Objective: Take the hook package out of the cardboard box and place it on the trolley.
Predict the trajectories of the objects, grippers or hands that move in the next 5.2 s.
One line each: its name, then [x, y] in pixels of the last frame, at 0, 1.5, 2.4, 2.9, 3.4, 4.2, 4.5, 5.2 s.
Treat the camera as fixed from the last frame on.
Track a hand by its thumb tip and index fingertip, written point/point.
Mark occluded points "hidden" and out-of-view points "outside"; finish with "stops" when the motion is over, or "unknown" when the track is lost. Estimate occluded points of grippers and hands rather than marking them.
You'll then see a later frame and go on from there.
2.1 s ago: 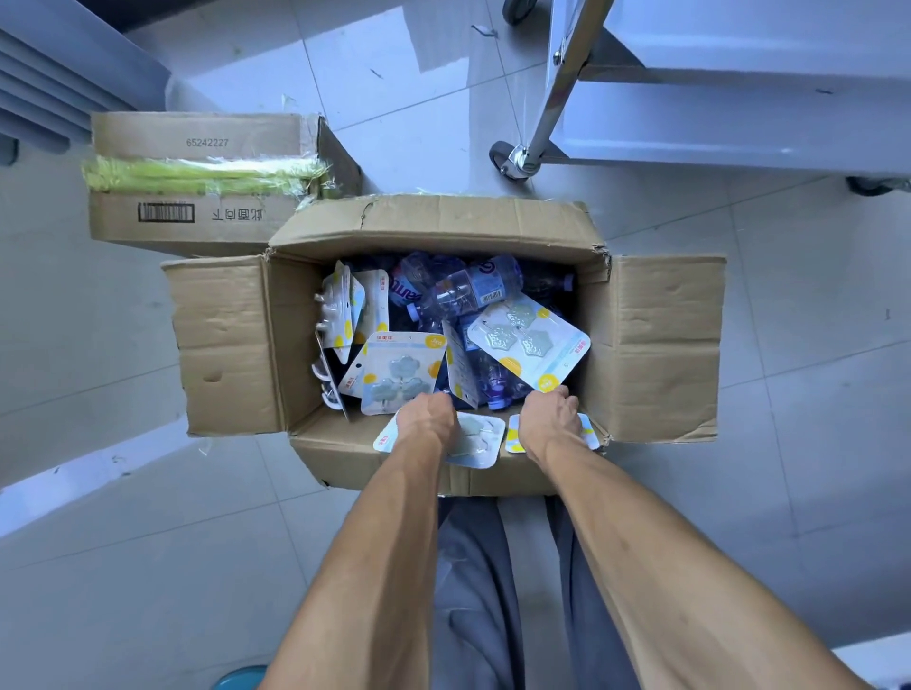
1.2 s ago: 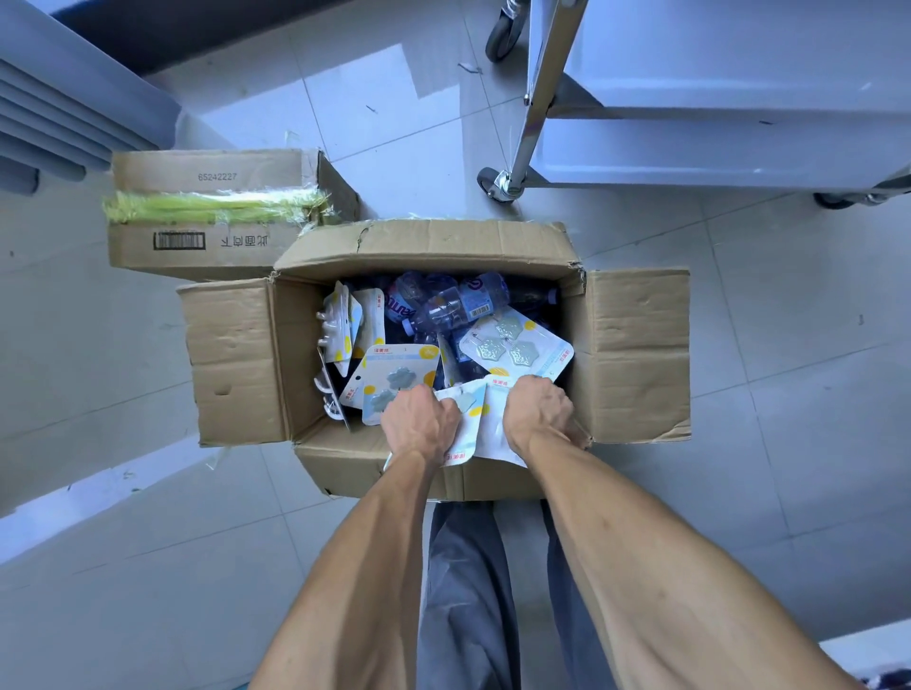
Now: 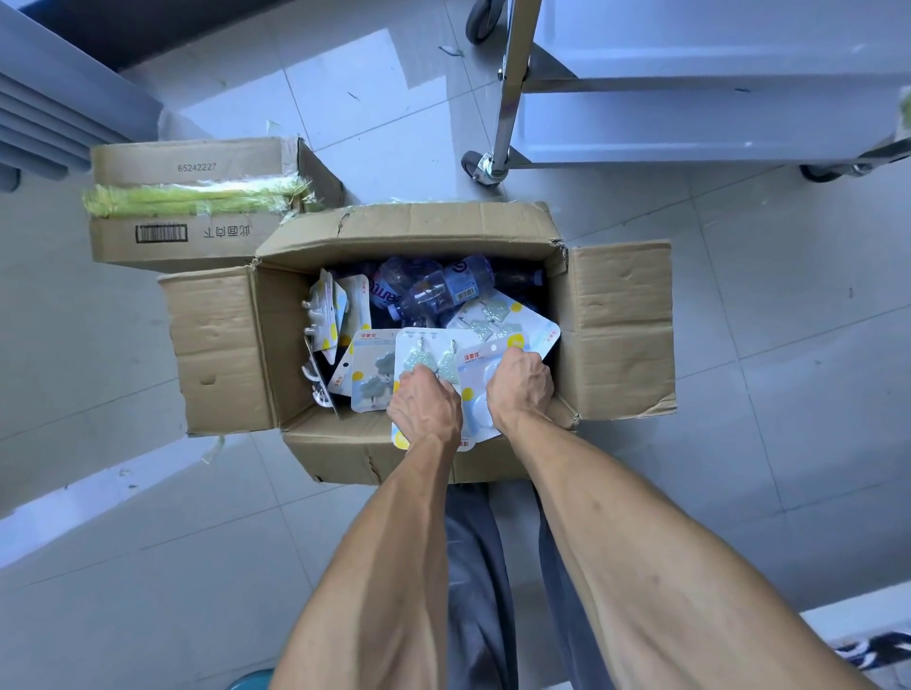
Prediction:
grey hexagon hook package: [431, 387] [423, 385] outside outside outside outside stops
white hook package: [491, 387] [508, 368] outside outside outside outside stops
left hand: [431, 381]/[432, 393] [417, 379]/[422, 394] outside outside outside outside outside/[696, 2] [443, 367]/[424, 369]

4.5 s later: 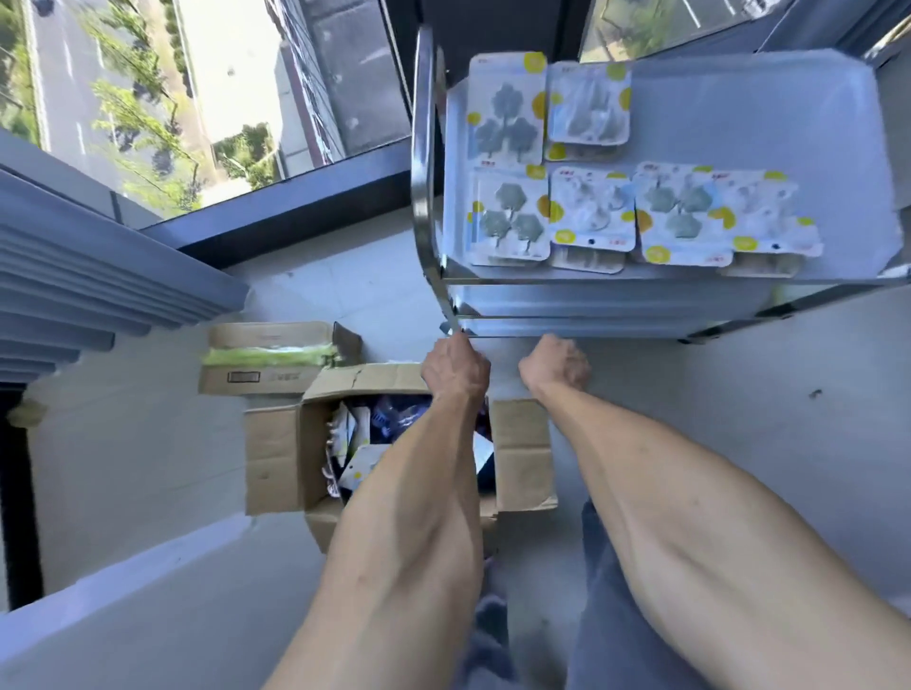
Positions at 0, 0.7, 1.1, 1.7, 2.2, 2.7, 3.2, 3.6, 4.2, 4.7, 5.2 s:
white hook package: hidden [401, 452] [405, 444] [416, 461] [422, 458] [425, 455] [402, 464] [386, 419] [569, 321] [802, 213] [826, 128]
grey hexagon hook package: [481, 451] [441, 443] [451, 444] [445, 457] [448, 459] [453, 456] [456, 459] [466, 428] [682, 353] outside outside
left hand: [464, 355]/[463, 356] [407, 472]/[396, 473] [407, 453]/[412, 458] [414, 462]/[415, 464] [412, 457]/[405, 442] [420, 462]/[420, 459] [393, 470]/[394, 469] [379, 419]/[382, 425] [569, 320]/[566, 320] [818, 201]/[797, 203] [847, 106]/[826, 110]
right hand: [537, 358]/[541, 355] [449, 448]/[453, 438] [450, 452]/[448, 445] [449, 456]/[449, 449] [448, 453]/[448, 451] [455, 452]/[454, 449] [456, 453]/[455, 451] [467, 424]/[467, 420] [710, 325]/[691, 315] outside outside

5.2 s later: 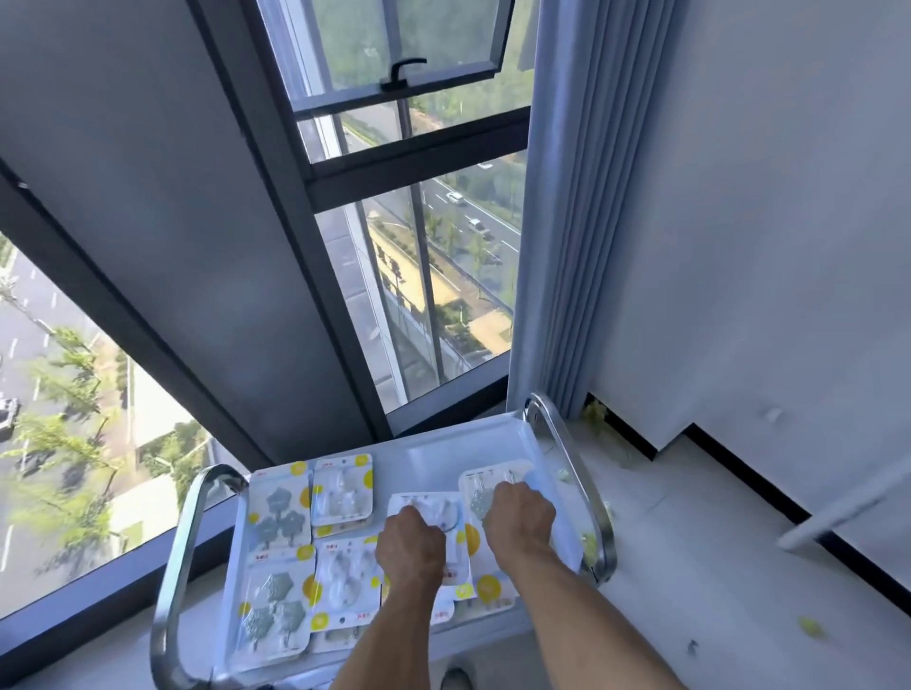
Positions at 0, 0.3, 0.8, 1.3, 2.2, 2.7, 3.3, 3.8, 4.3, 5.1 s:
white hook package: [428, 538] [409, 493] [413, 477] stops
grey hexagon hook package: [503, 531] [478, 487] [472, 473] [465, 478] stops
left hand: [421, 535]/[418, 532] [405, 487]/[404, 489] [406, 468]/[408, 469] [404, 472]/[399, 478] [358, 549]/[355, 548] outside outside outside outside outside
right hand: [507, 511]/[499, 503] [477, 469]/[474, 465] [470, 453]/[468, 453] [461, 459]/[462, 457] [423, 526]/[426, 515] outside outside outside outside outside

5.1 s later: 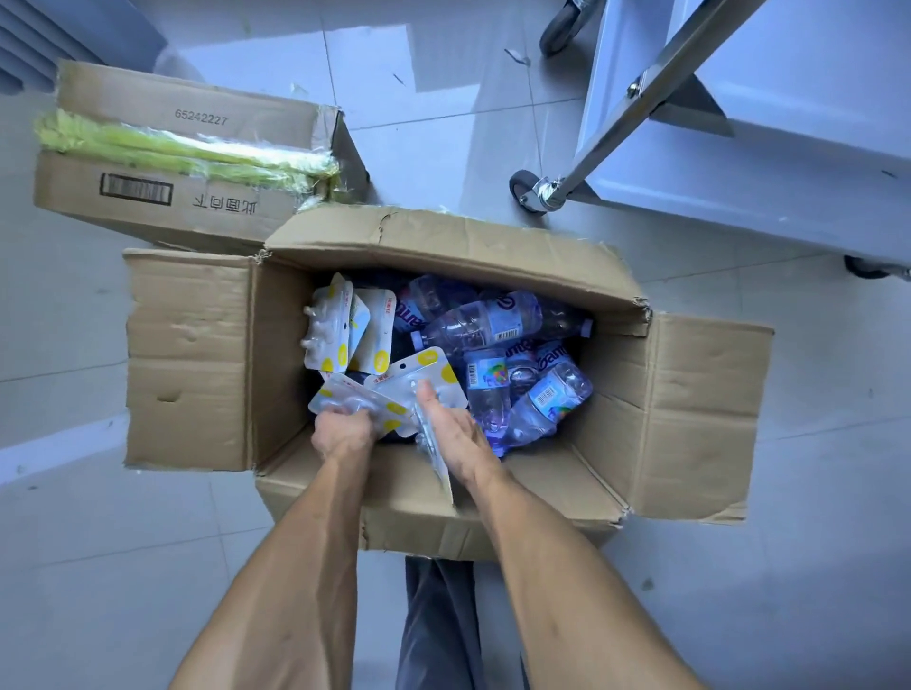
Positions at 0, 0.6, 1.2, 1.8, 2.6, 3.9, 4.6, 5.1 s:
white hook package: [356, 405] [366, 382] [359, 411] [378, 359] hidden hidden hidden hidden
grey cloud hook package: [434, 448] [460, 426] [460, 426] [514, 388] hidden hidden hidden outside
left hand: [363, 413]/[351, 417] [366, 380]/[360, 392] [371, 411]/[344, 417] [378, 357]/[361, 358] unknown
right hand: [418, 377]/[413, 428] [501, 405]/[490, 396] [464, 431]/[452, 419] [533, 376]/[529, 368] unknown

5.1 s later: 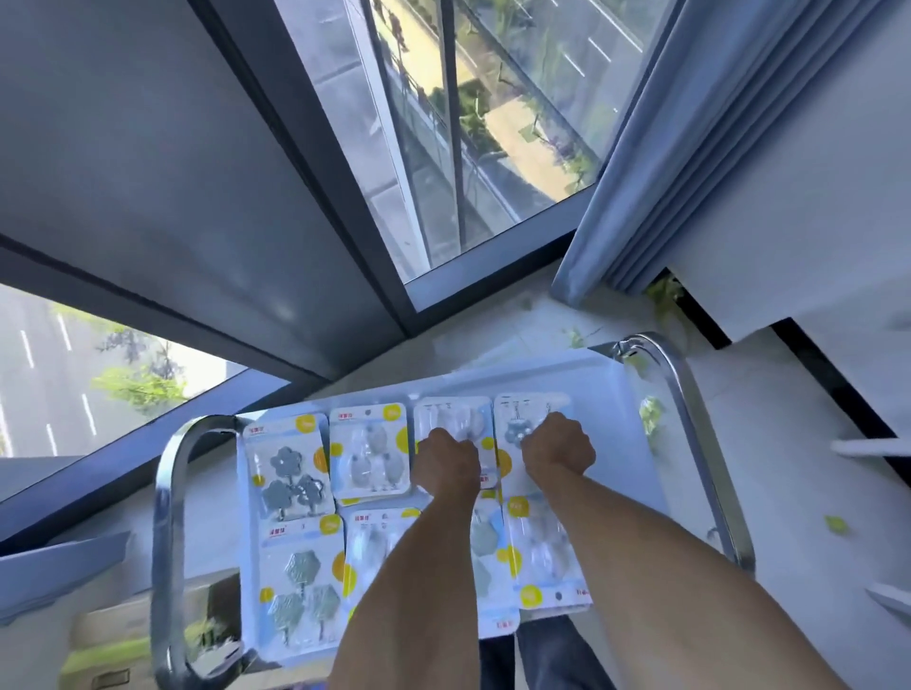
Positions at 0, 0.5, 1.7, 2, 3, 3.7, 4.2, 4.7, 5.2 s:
left hand: [455, 448]/[453, 453] [450, 434]/[448, 440] outside outside outside outside outside outside outside
right hand: [540, 443]/[544, 433] [534, 427]/[543, 424] outside outside outside outside outside outside outside

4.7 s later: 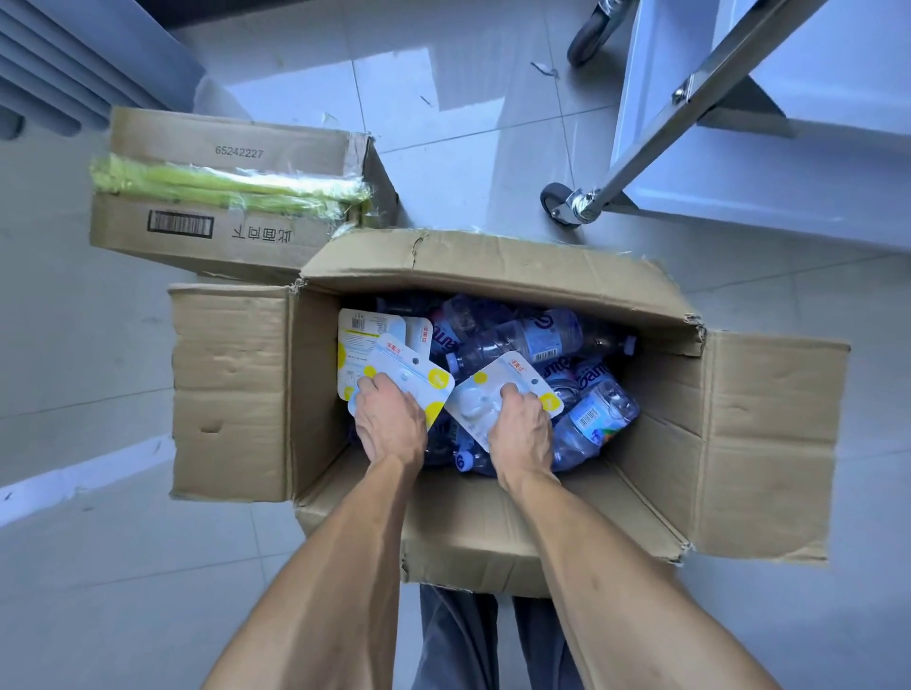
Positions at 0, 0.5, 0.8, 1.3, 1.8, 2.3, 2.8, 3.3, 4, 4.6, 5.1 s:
white hook package: [404, 383] [425, 387] [579, 404] hidden hidden hidden hidden hidden hidden hidden hidden
white hook package: [501, 400] [582, 434] outside hidden hidden hidden hidden hidden hidden hidden hidden
left hand: [402, 399]/[390, 394] [409, 382]/[403, 395] [552, 387]/[531, 383] unknown
right hand: [516, 419]/[508, 402] [609, 420]/[603, 413] outside unknown

